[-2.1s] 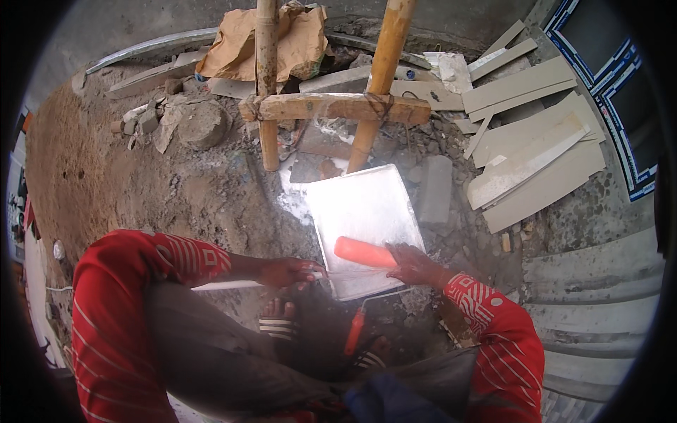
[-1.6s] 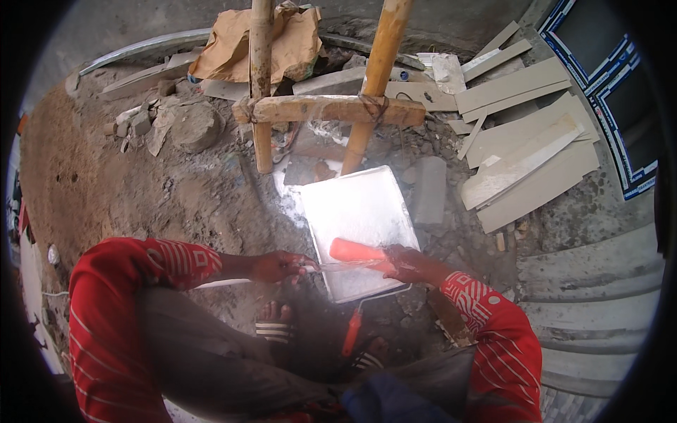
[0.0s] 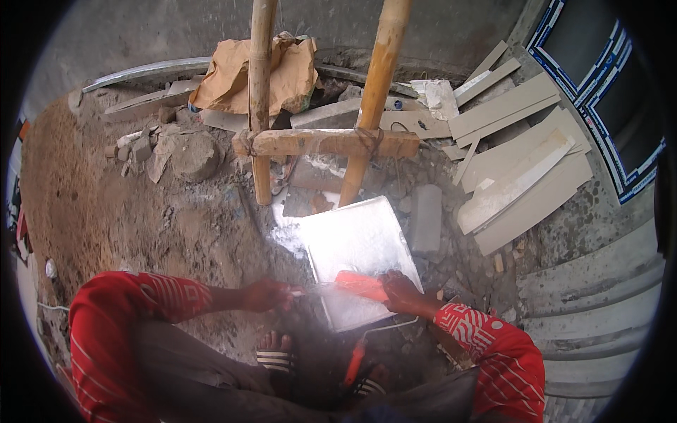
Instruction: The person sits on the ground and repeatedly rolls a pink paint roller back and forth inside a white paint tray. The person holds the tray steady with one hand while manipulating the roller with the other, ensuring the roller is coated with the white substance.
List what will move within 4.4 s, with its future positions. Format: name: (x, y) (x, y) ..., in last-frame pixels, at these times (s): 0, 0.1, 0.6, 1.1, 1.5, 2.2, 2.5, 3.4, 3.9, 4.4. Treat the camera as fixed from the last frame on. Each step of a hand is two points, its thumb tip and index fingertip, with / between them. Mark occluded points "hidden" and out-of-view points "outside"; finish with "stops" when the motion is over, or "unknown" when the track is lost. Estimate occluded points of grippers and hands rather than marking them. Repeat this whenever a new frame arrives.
pink paint roller with orange handle: (376, 289) (381, 283) (370, 277) (374, 277) (373, 278) (399, 285) (412, 293) stops
thin water hose with nozzle: (295, 293) (295, 292) (287, 280) (292, 292) (293, 287) (297, 300) (295, 301) (299, 324) (299, 328) (298, 331)
left hand: (290, 298)/(299, 290) (292, 298)/(301, 290) (286, 286)/(294, 276) (289, 294)/(294, 289) (289, 292)/(296, 285) (296, 306)/(304, 297) (293, 308)/(299, 302) (300, 328)/(306, 324) (300, 335)/(306, 329) (300, 335)/(299, 336)
right hand: (383, 300)/(384, 280) (386, 298)/(391, 278) (362, 284)/(372, 263) (368, 288)/(372, 264) (372, 289)/(375, 264) (395, 298)/(394, 271) (398, 292)/(395, 267) (440, 301)/(432, 286) (439, 295)/(432, 288) (446, 301)/(440, 299)

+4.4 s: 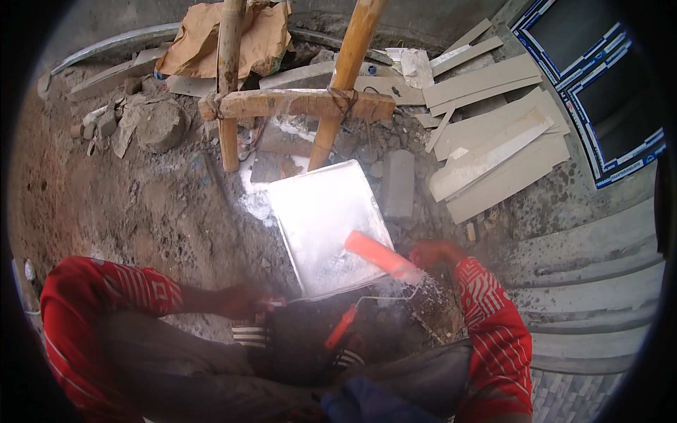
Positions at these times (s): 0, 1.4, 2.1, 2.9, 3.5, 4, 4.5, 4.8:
pink paint roller with orange handle: (384, 258) (385, 258) (375, 256) (366, 243) (386, 238) (396, 229) (411, 209) (419, 206)
green paint tray coated white inside: (330, 228) (330, 228) (330, 228) (330, 228) (330, 228) (329, 222) (335, 214) (351, 222)
thin water hose with nozzle: (271, 304) (268, 292) (262, 272) (262, 280) (262, 269) (260, 270) (253, 242) (258, 239)
left hand: (274, 308)/(273, 309) (271, 297)/(279, 290) (261, 281)/(262, 280) (262, 287)/(265, 284) (264, 276)/(271, 267) (261, 276)/(269, 269) (250, 251)/(261, 233) (255, 245)/(264, 227)
right hand: (418, 268)/(412, 265) (411, 280)/(411, 269) (374, 271)/(377, 240) (367, 251)/(371, 232) (385, 250)/(389, 233) (407, 237)/(388, 227) (422, 209)/(406, 201) (420, 216)/(417, 214)

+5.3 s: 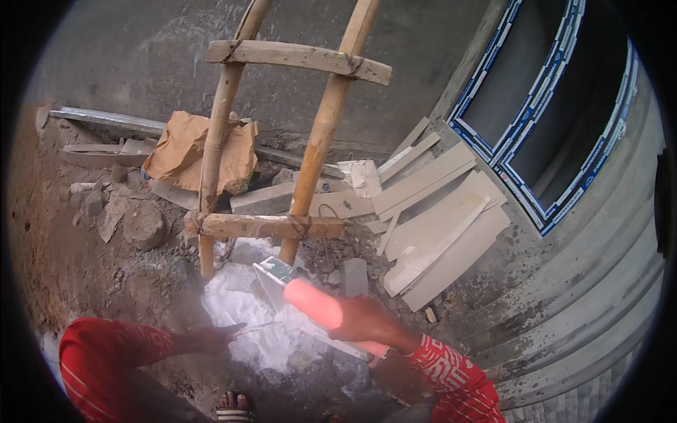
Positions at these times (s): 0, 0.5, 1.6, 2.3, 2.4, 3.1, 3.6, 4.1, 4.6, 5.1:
pink paint roller with orange handle: (330, 314) (302, 350) (352, 375) (328, 342) (322, 345) (309, 332) (309, 332) (302, 333) (310, 334) (309, 334)
green paint tray coated white inside: (307, 315) (289, 323) (302, 337) stops
thin water hose with nozzle: (233, 335) hidden (239, 357) (247, 354) (245, 357) (232, 342) (239, 342) (241, 345) (249, 355) (249, 362)
left hand: (232, 341)/(241, 326) (231, 353)/(240, 339) (243, 359)/(250, 348) (244, 358)/(256, 348) (244, 358)/(255, 349) (228, 345)/(237, 341) (238, 347)/(244, 340) (242, 348)/(247, 344) (248, 360)/(256, 356) (247, 365)/(247, 369)
right hand: (334, 333)/(339, 312) (324, 357)/(319, 334) (366, 386)/(362, 371) (315, 344)/(330, 338) (314, 350)/(324, 336) (272, 342)/(277, 315) (278, 340)/(283, 317) (297, 328)/(294, 319) (362, 349)/(358, 334) (350, 336)/(342, 329)

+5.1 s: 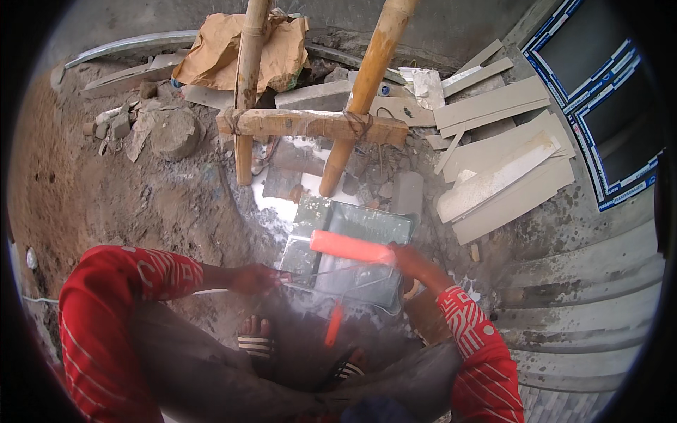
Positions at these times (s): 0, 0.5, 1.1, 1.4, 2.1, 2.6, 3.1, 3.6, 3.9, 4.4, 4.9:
pink paint roller with orange handle: (353, 249) (351, 248) (351, 249) (350, 249) (353, 249) (352, 253) (362, 253) (363, 252) stops
thin water hose with nozzle: (282, 279) (282, 279) (278, 280) (277, 279) (276, 265) (273, 259) (278, 266) (274, 265) (272, 259) (277, 271) (281, 277)
left hand: (279, 283)/(279, 287) (277, 283)/(287, 282) (273, 285)/(280, 284) (274, 285)/(281, 284) (272, 268)/(281, 263) (270, 263)/(278, 255) (277, 272)/(286, 264) (273, 269)/(282, 261) (271, 264)/(280, 256) (276, 276)/(285, 269) (277, 282)/(286, 274)
right hand: (398, 258)/(391, 248) (389, 259)/(385, 246) (394, 254)/(390, 246) (394, 254)/(392, 249) (386, 259)/(380, 240) (380, 266)/(378, 244) (379, 262)/(378, 240) (378, 263)/(381, 245) (378, 266)/(381, 243) (401, 263)/(401, 241) (409, 254)/(405, 241)

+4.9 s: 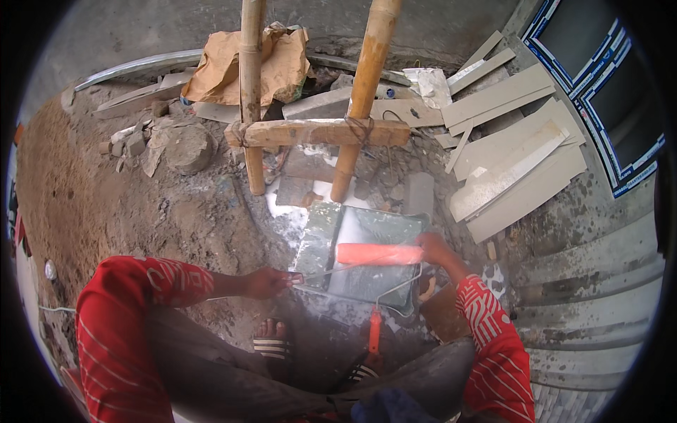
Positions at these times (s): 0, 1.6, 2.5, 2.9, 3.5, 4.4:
left hand: (289, 285)/(298, 278) (291, 295)/(297, 294) (290, 289)/(298, 285) (288, 283)/(298, 278) (288, 281)/(298, 272) (285, 286)/(294, 279)
right hand: (421, 254)/(417, 242) (420, 256)/(413, 244) (401, 259)/(395, 242) (392, 266)/(391, 245) (384, 266)/(386, 243) (410, 257)/(402, 236)

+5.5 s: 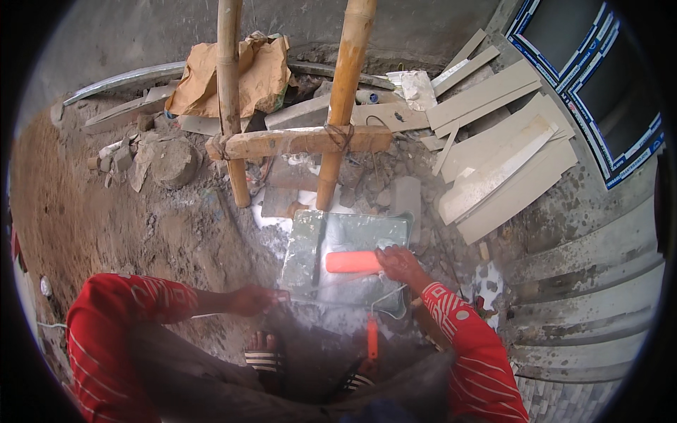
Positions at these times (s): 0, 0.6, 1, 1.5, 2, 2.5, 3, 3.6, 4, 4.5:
pink paint roller with orange handle: (365, 261) (363, 256) (368, 263) (374, 262) (372, 274) (371, 273) (371, 286) (370, 285) (368, 287) (372, 266)
thin water hose with nozzle: (278, 298) (273, 285) (275, 286) (278, 289) (282, 294) (283, 296) (284, 300) (284, 304) (282, 302) (280, 294)
left hand: (275, 303)/(286, 297) (270, 291)/(280, 283) (272, 291)/(281, 284) (276, 295)/(287, 288) (278, 301)/(288, 294) (278, 302)/(288, 297) (279, 307)/(290, 301) (278, 308)/(288, 303) (279, 308)/(289, 303) (276, 300)/(287, 295)
right hand: (379, 269)/(380, 251) (354, 273)/(364, 251) (324, 278)/(335, 243) (343, 270)/(343, 253) (403, 277)/(398, 255) (403, 266)/(400, 258) (402, 285)/(391, 268) (405, 279)/(400, 266) (375, 301)/(369, 275) (374, 275)/(367, 257)

